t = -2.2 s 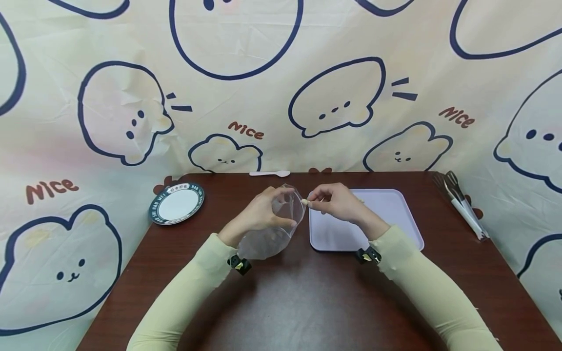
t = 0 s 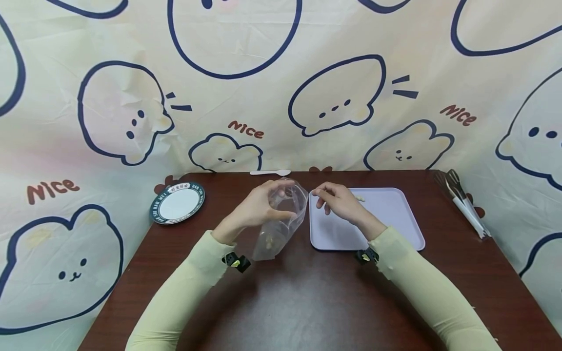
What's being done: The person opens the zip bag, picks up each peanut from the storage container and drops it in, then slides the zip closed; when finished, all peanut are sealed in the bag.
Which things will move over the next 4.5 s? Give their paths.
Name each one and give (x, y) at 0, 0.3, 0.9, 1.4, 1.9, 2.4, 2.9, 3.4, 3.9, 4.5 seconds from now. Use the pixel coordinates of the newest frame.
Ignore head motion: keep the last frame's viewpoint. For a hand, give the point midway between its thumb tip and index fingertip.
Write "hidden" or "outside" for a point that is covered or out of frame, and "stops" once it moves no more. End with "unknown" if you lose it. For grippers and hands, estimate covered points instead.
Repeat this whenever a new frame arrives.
peanut: (269, 243) (255, 242) (255, 242) (249, 237) (245, 236) (245, 234) (245, 235) hidden hidden hidden
peanut: hidden hidden hidden hidden hidden hidden hidden (334, 210) (333, 212) (318, 202)
left hand: (289, 199) (287, 201) (277, 204) (287, 207) stops
right hand: (308, 193) (304, 197) (304, 207) (305, 205) (313, 199) (327, 207) (331, 211) (332, 213) (330, 213) (316, 205)

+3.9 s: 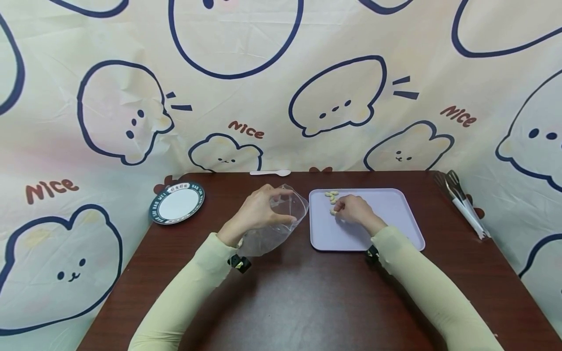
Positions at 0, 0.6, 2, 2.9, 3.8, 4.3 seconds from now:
peanut: (333, 213) (318, 203) (250, 238) stops
right hand: (331, 214) (316, 206) (307, 199) (332, 203) (341, 207) (343, 209)

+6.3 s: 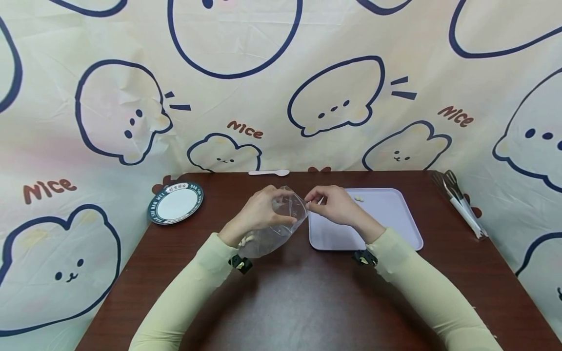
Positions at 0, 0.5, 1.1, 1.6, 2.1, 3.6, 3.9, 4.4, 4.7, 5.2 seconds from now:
peanut: hidden hidden hidden (338, 206) (336, 206) (300, 207) hidden hidden hidden hidden
right hand: (301, 205) (314, 198) (332, 204) (335, 208) (334, 209) (298, 211) (297, 210) (314, 199) (327, 196) (342, 194)

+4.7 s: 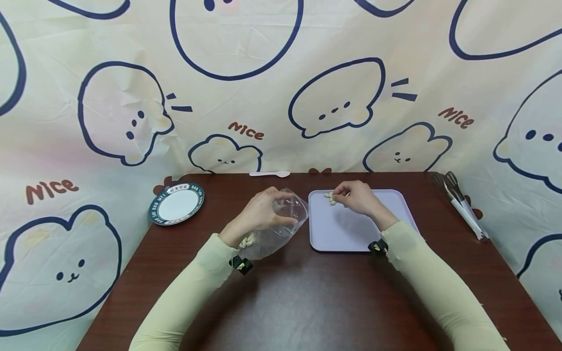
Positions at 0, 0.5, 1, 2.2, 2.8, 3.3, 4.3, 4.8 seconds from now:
peanut: hidden hidden (357, 199) (350, 195) (320, 195) (305, 204) hidden hidden
right hand: (328, 197) (342, 195) (350, 196) (347, 196) (317, 198) (301, 205) (323, 193) (339, 194)

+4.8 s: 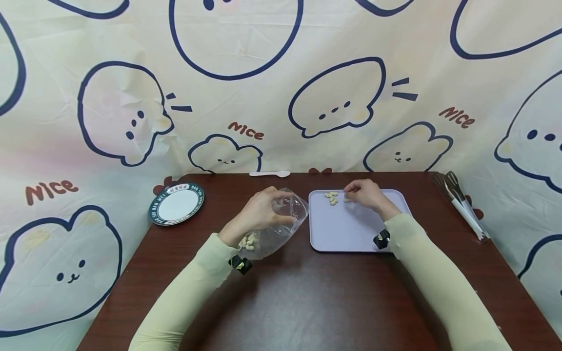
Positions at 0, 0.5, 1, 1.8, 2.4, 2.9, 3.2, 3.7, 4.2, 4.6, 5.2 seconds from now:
peanut: (347, 201) (347, 201) (346, 200) (338, 197) (316, 198) (302, 214) hidden hidden hidden hidden hidden
right hand: (339, 194) (342, 197) (342, 201) (335, 199) (312, 200) (301, 205) (305, 200) (320, 196) (329, 199) (329, 201) (330, 204)

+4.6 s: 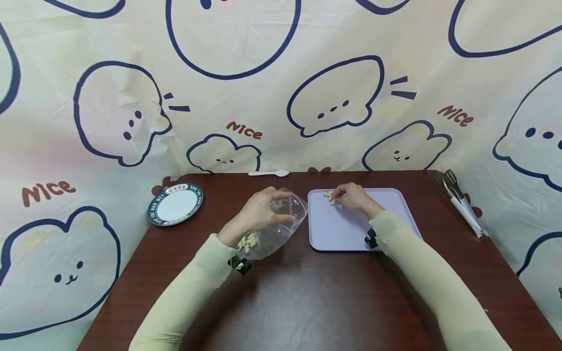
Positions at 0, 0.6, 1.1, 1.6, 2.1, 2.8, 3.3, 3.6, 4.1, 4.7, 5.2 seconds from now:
peanut: (333, 203) (333, 205) (331, 199) (316, 196) (301, 200) hidden hidden hidden hidden hidden hidden
right hand: (328, 200) (329, 204) (327, 201) (312, 197) (298, 202) (302, 197) (319, 190) (326, 193) (325, 197) (323, 202) (325, 204)

